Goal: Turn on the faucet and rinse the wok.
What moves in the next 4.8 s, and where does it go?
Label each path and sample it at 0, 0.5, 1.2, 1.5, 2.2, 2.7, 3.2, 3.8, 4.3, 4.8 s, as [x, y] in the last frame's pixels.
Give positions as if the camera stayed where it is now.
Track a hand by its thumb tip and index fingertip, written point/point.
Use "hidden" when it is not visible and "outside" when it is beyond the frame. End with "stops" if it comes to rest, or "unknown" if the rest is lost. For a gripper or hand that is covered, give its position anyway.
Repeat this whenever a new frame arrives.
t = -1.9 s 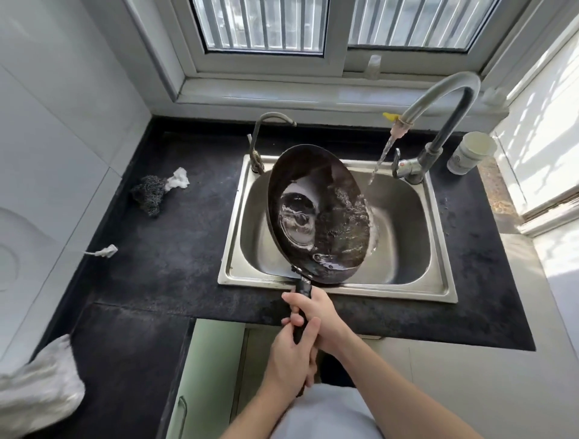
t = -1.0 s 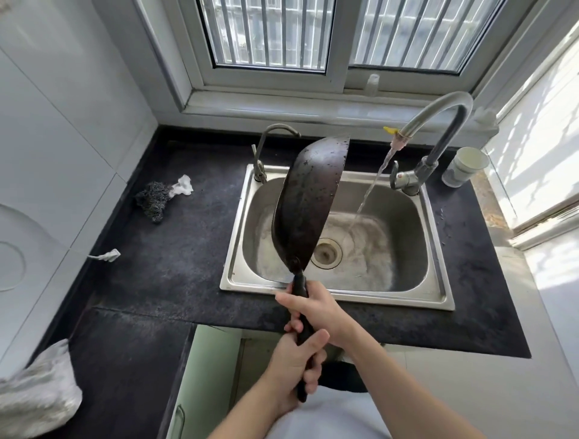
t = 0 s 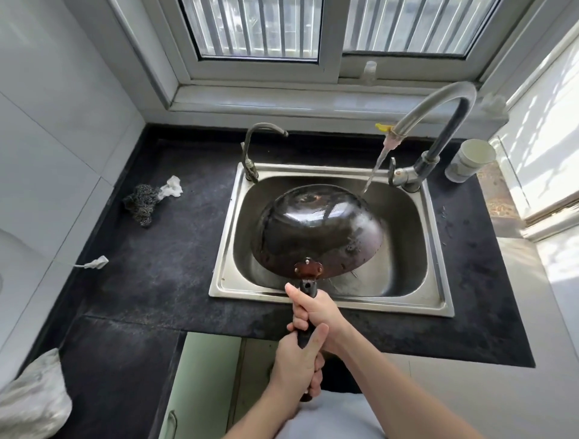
dark wok with black handle: [317, 232] [324, 217] [336, 191] [344, 173] [377, 164] [377, 170] [350, 174] [331, 197] [339, 230] [366, 248]
left hand: [323, 327]/[316, 352] [332, 326]/[326, 354] [347, 308]/[338, 330] [363, 286]/[349, 301] [398, 271]/[384, 287] [397, 280]/[389, 292] [376, 285]/[368, 300] [358, 323]/[346, 338] [349, 354]/[335, 364] [342, 365]/[332, 369]
right hand: [283, 289]/[301, 309] [289, 285]/[308, 301] [296, 267]/[317, 284] [307, 249]/[331, 262] [343, 234]/[361, 242] [345, 241]/[367, 251] [323, 250]/[344, 259] [298, 277]/[321, 295] [301, 299]/[309, 313] [304, 296]/[319, 316]

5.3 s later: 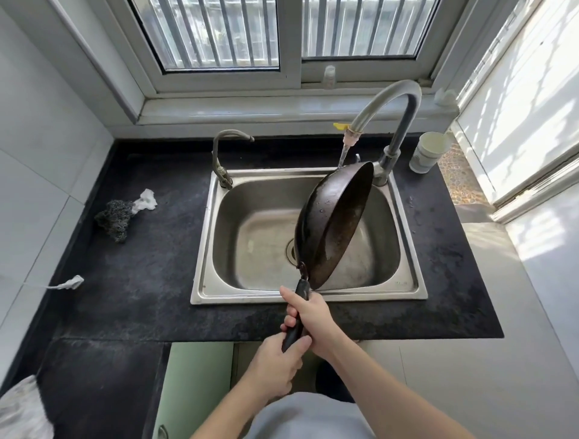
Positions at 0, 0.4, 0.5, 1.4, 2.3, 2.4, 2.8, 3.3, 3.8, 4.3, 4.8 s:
dark wok with black handle: [334, 222] [329, 220] [325, 217] [305, 233] [303, 230] [303, 230] [302, 230] [306, 232] [306, 233] [293, 225] [282, 224]
metal faucet lever: [358, 159] [358, 159] [358, 159] [358, 159] [358, 168] [358, 168] [358, 172] [362, 165] stops
left hand: [308, 341]/[303, 355] [290, 329]/[285, 343] [286, 327]/[281, 343] [305, 317]/[311, 348] [317, 329]/[321, 354] [316, 329]/[322, 354] [316, 328]/[319, 354] [313, 332]/[314, 359] [308, 331]/[303, 358] [297, 334]/[295, 361] [288, 340]/[284, 368]
right hand: [279, 291]/[289, 300] [269, 283]/[280, 289] [264, 281]/[276, 286] [280, 303]/[289, 312] [355, 195]/[348, 159] [359, 192]/[352, 158] [364, 189]/[360, 154] [327, 287]/[331, 286] [279, 308]/[278, 317] [267, 300]/[277, 311] [256, 308]/[266, 314]

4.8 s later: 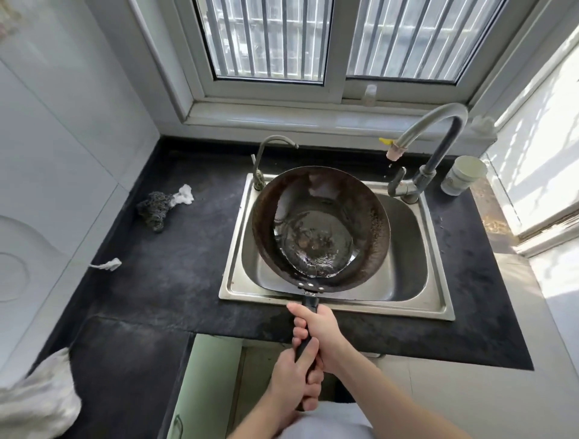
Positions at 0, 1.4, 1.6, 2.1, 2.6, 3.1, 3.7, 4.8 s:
dark wok with black handle: [320, 229] [325, 221] [315, 222] [349, 228] [321, 237] [337, 245] [352, 242] [344, 238]
left hand: [317, 343]/[312, 370] [330, 336]/[328, 364] [323, 335]/[322, 364] [344, 336]/[341, 363] [329, 351]/[326, 380] [356, 341]/[360, 364] [384, 352]/[386, 373] [352, 355]/[348, 382]
right hand: [287, 308]/[297, 315] [298, 305]/[312, 309] [290, 307]/[304, 309] [313, 307]/[326, 310] [292, 319]/[309, 323] [313, 323]/[326, 323] [340, 330]/[353, 335] [313, 322]/[328, 326]

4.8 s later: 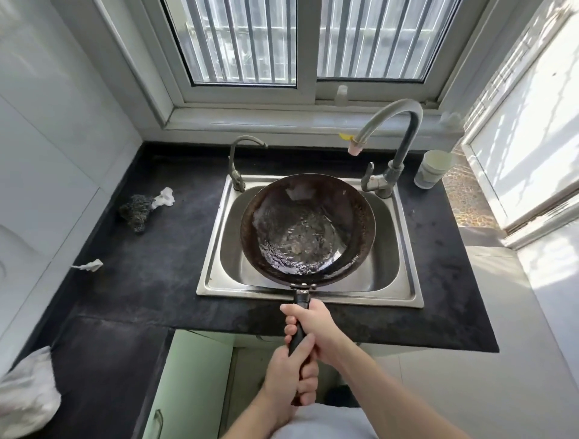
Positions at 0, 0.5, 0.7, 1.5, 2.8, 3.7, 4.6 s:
dark wok with black handle: [308, 230] [307, 217] [305, 218] [306, 222] [289, 216] [284, 218] [293, 216]
left hand: [314, 340]/[308, 364] [330, 323]/[331, 345] [326, 327]/[324, 350] [336, 338]/[336, 355] [329, 341]/[327, 362] [314, 340]/[315, 360] [318, 332]/[315, 346]
right hand: [280, 311]/[293, 314] [296, 302]/[304, 306] [290, 304]/[301, 305] [290, 307]/[309, 308] [283, 323]/[295, 319] [274, 324]/[287, 316] [279, 318]/[290, 308]

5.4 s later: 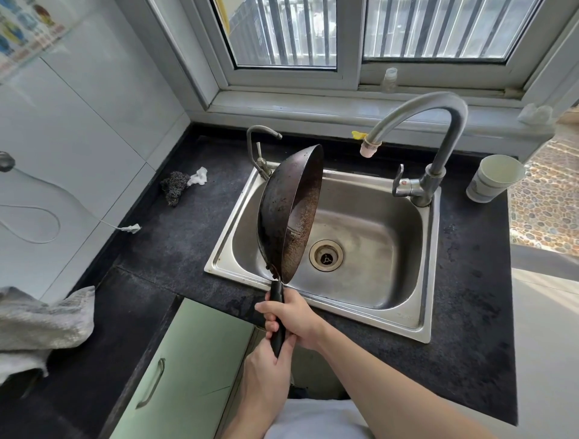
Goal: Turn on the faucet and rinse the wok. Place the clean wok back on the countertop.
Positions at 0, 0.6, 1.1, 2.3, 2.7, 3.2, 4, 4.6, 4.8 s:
dark wok with black handle: [291, 212] [290, 213] [286, 217] [284, 212] [272, 226] [215, 320] outside hidden hidden
left hand: [288, 333]/[286, 345] [287, 332]/[281, 354] [276, 327]/[266, 352] [268, 321]/[262, 347] [274, 343]/[272, 374] outside outside unknown
right hand: [256, 310]/[269, 303] [253, 302]/[264, 300] [254, 289]/[263, 295] [250, 290]/[256, 294] [250, 314]/[258, 319] [248, 434]/[258, 425] outside unknown

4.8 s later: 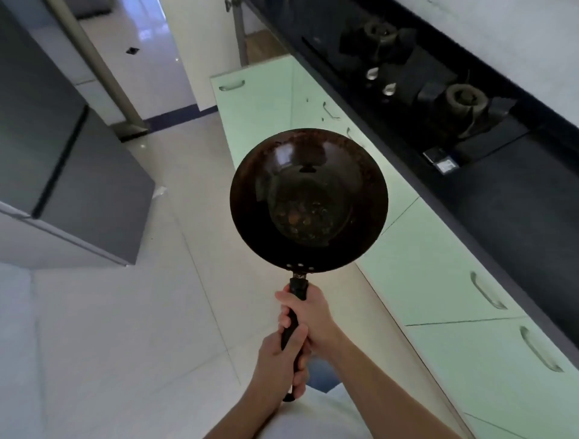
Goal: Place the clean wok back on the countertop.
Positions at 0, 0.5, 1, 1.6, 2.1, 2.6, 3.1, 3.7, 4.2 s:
dark wok with black handle: [308, 200] [220, 104] [145, 57] [119, 15] outside outside outside outside outside
left hand: [304, 328]/[304, 356] [237, 198]/[240, 213] [163, 131]/[165, 144] [124, 76]/[123, 85] [143, 18]/[139, 23] [175, 1]/[170, 6] outside outside outside
right hand: [275, 297]/[285, 295] [209, 189]/[218, 185] [141, 128]/[148, 124] [109, 75]/[116, 74] [130, 18]/[136, 17] outside outside outside outside

